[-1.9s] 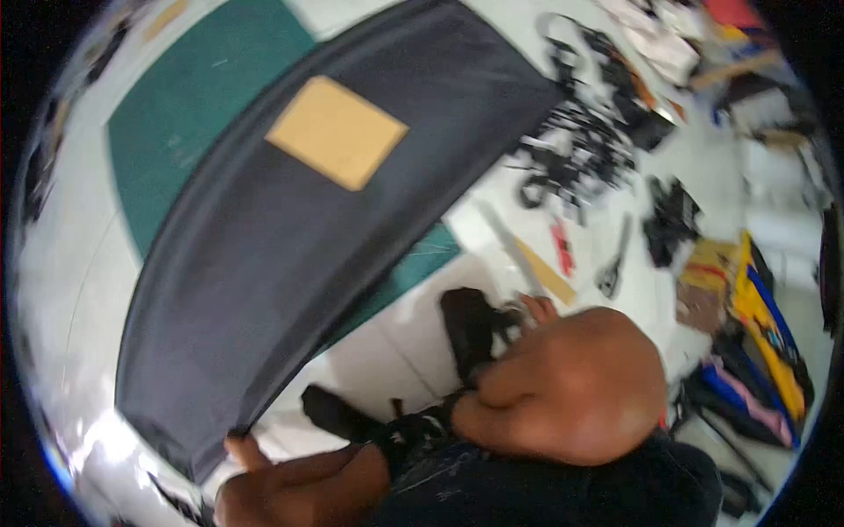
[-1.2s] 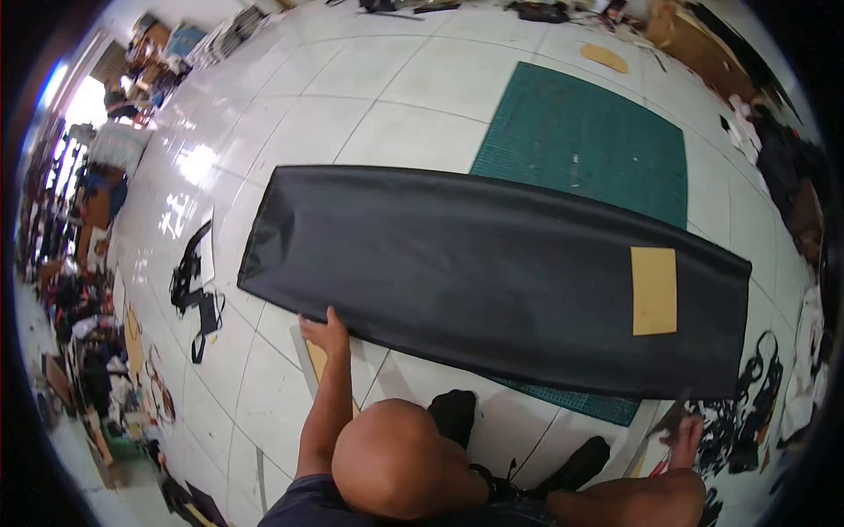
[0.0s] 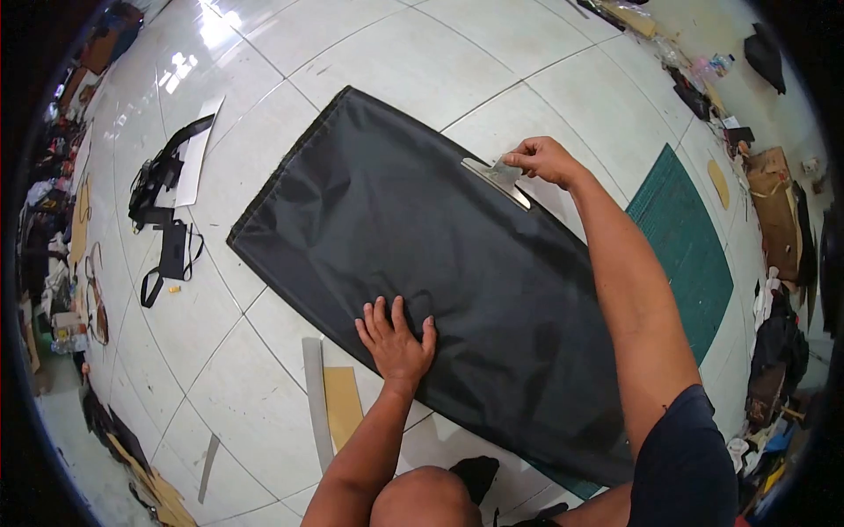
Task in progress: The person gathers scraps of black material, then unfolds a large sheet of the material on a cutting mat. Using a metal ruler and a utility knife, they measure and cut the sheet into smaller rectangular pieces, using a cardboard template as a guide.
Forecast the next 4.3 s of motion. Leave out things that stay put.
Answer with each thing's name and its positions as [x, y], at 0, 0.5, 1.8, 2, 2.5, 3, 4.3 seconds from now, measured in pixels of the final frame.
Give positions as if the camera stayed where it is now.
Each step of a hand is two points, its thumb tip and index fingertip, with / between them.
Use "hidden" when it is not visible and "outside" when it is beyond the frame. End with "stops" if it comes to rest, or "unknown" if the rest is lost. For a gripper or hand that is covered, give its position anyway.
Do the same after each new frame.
large folded black fabric sheet: [481, 303] [481, 303] [547, 349] [555, 358] [585, 316] [567, 266] [615, 298]
large metal clip: [497, 179] [457, 23] stops
long steel ruler: [592, 509] [592, 509] [592, 509] [592, 509] [592, 509] [592, 509] [610, 484]
left hand: [427, 320]/[396, 299] [428, 320]/[403, 300] [415, 374]/[418, 364] [420, 363]/[422, 351] [478, 266]/[463, 251] [518, 311]/[484, 281] [560, 374]/[570, 345]
right hand: [503, 159]/[514, 164] [566, 267]/[571, 234] [672, 462]/[674, 465] [677, 474]/[681, 475] [690, 462]/[689, 463] [649, 438]/[650, 437] outside

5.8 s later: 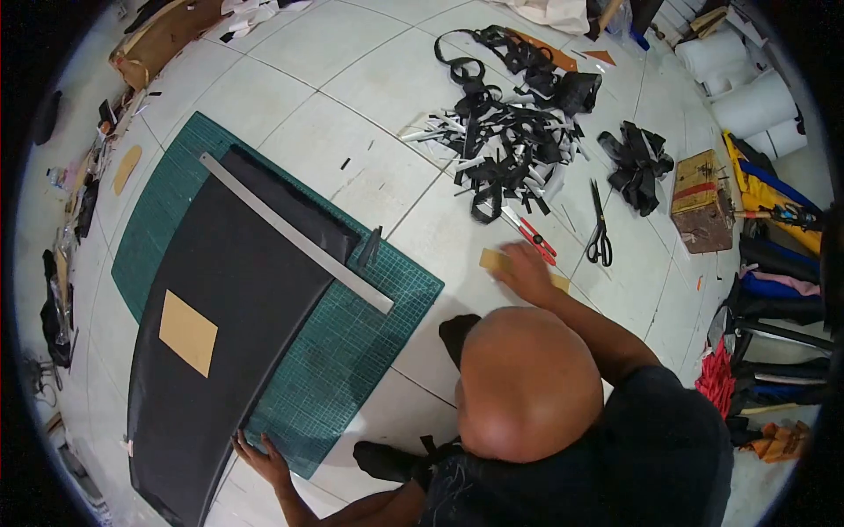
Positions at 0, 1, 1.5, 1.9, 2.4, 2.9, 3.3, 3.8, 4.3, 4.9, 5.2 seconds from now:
narrow cardboard strip: [524, 271] [266, 286] [136, 205] stops
wide cardboard strip: [324, 525] [324, 525] [324, 525] [324, 525] [364, 525] [358, 489] [274, 481] [107, 233] stops
red utility knife: [531, 236] hidden hidden hidden hidden hidden hidden hidden hidden [517, 219] [538, 244]
left hand: [261, 436]/[238, 430] [242, 250]/[250, 256] [201, 237]/[191, 227] [231, 520]/[229, 526] [378, 497]/[384, 509] [364, 477]/[368, 496] [252, 479]/[256, 477] [106, 269]/[97, 264] [252, 320]/[241, 316] [276, 237]/[248, 205] [279, 226]/[246, 196]
right hand: [493, 273]/[502, 250] [329, 194]/[326, 180] [355, 169]/[354, 160] [349, 173]/[349, 164] [352, 174]/[351, 166] [353, 176]/[349, 164] [352, 177]/[348, 162] [350, 173]/[348, 160] [348, 176]/[349, 161] [511, 211]/[516, 200] [537, 259]/[545, 241]

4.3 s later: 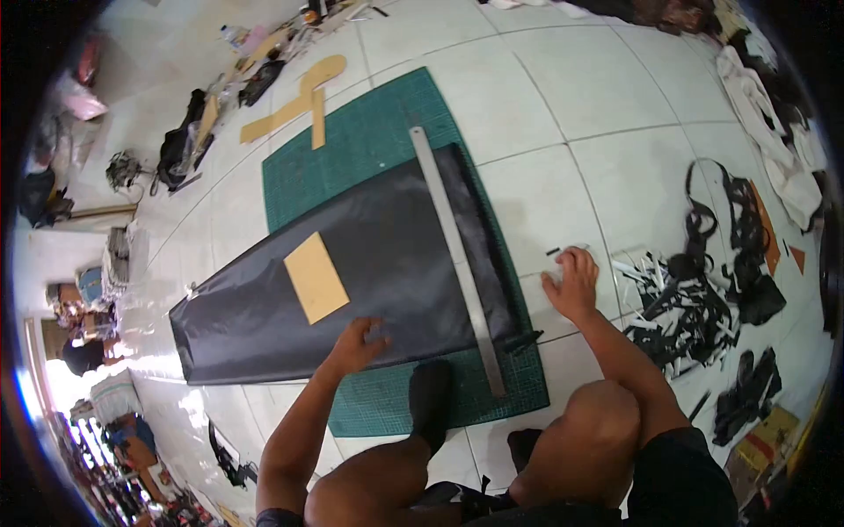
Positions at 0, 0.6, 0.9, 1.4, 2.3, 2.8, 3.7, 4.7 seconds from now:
red utility knife: hidden [642, 393] [634, 414] [673, 329] [544, 315] [521, 312] [513, 310] [515, 300]
short black strip: [524, 341] [524, 341] [524, 341] [524, 341] [525, 341] [563, 335] stops
left hand: [388, 341]/[379, 323] [452, 276]/[443, 228] [461, 274]/[446, 220] [463, 267]/[448, 211] [441, 319]/[437, 289] [460, 349]/[462, 327] [458, 347]/[462, 331] [369, 428]/[370, 428]
right hand: [550, 273]/[559, 260] [636, 396]/[647, 388] [620, 430]/[637, 422] [652, 362]/[660, 348] [526, 342]/[553, 321] [514, 329]/[532, 317] [512, 333]/[526, 319] [497, 324]/[517, 308]

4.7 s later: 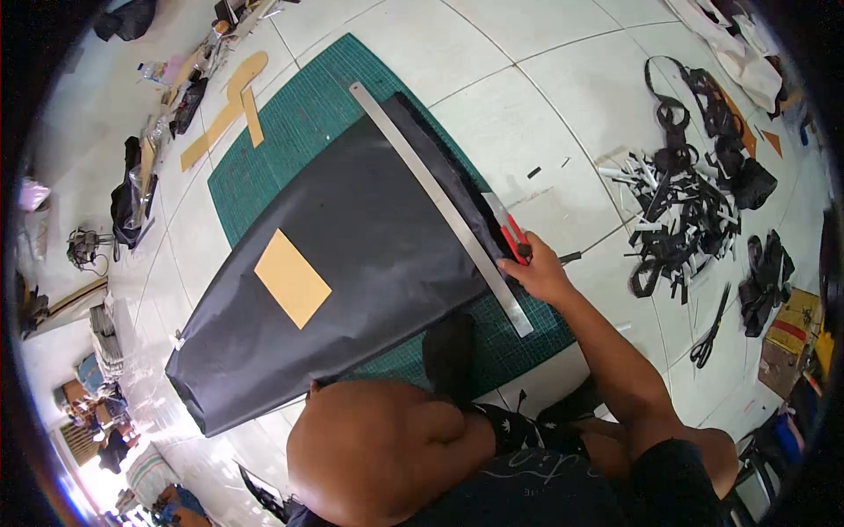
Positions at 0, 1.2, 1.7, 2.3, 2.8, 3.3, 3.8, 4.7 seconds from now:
long steel ruler: [446, 207] [446, 207] [446, 207] [443, 186] [444, 172] [448, 174] [454, 184] [454, 185]
red utility knife: [510, 232] [527, 225] [548, 236] [526, 289] [522, 280] [534, 276] [539, 268] [536, 263]
left hand: [396, 422]/[396, 422] [366, 411]/[365, 412] [357, 220]/[337, 195] [419, 171]/[385, 127] [424, 155]/[391, 111] [423, 157]/[393, 107] [425, 159]/[393, 107] [427, 158]/[405, 121]
right hand: [499, 263]/[514, 242] [515, 249]/[534, 238] [544, 253]/[558, 248] [517, 302]/[537, 291] [511, 294]/[532, 284] [516, 289]/[535, 286] [524, 281]/[542, 282] [521, 280]/[545, 272]

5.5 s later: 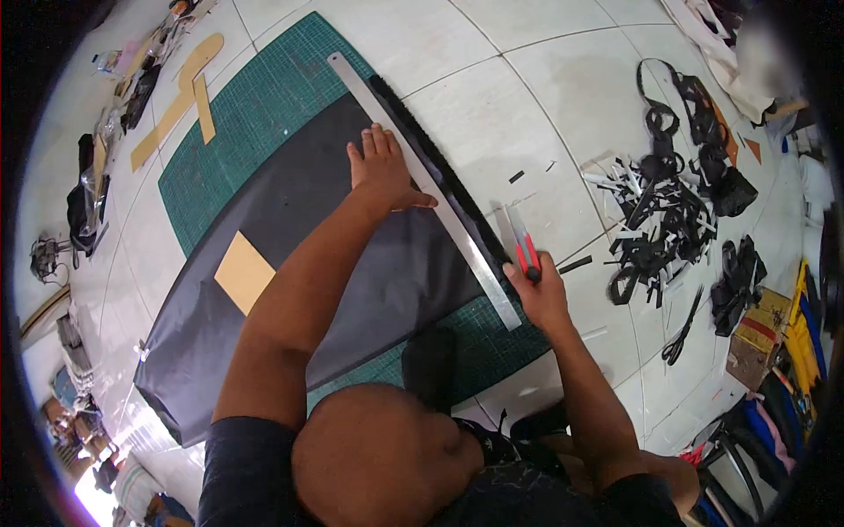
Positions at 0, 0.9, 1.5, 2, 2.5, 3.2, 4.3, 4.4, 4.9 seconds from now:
red utility knife: [524, 249] [442, 187] [439, 183] [507, 293] [544, 270] [435, 146] [401, 131] [419, 158] [436, 175]
right hand: [508, 270]/[523, 265] [447, 213]/[461, 205] [449, 213]/[456, 203] [516, 321]/[526, 309] [537, 301]/[547, 295] [436, 171]/[451, 161] [407, 162]/[421, 145] [425, 192]/[440, 177] [421, 178]/[427, 178]

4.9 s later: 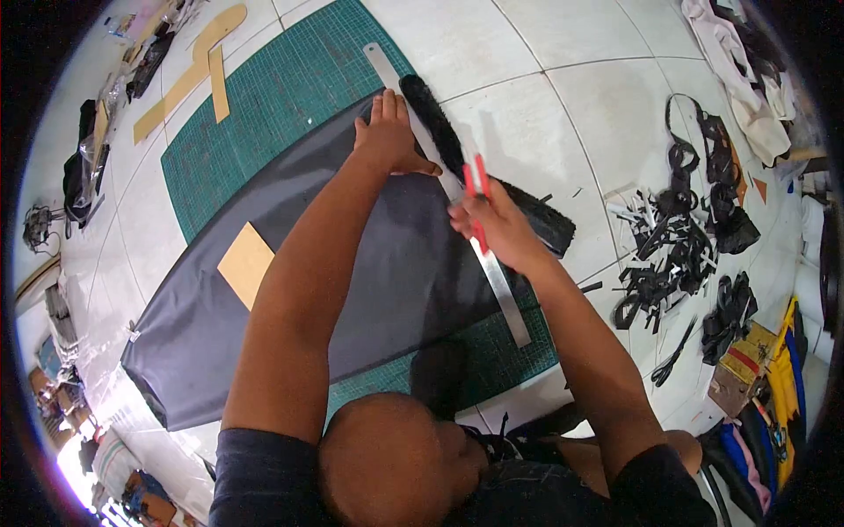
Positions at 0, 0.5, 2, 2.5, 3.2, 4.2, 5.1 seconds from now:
rectangular cardboard template: [248, 265] [248, 265] [248, 265] [248, 265] [248, 265] [266, 283] [275, 257]
long steel ruler: [456, 192] [456, 192] [456, 192] [456, 192] [456, 192] [442, 175] [371, 233]
red utility knife: [477, 195] [471, 99] [521, 243] [594, 152] [628, 147] [522, 276] [567, 241]
long black fabric offcut strips: [488, 188] [506, 103] [508, 112] [514, 105] [531, 113] [673, 196] [673, 196]
right hand: [464, 198]/[465, 195] [466, 126]/[481, 129] [517, 274]/[536, 262] [575, 165]/[589, 163] [602, 156]/[609, 158] [519, 311]/[534, 290] [560, 260]/[576, 256]

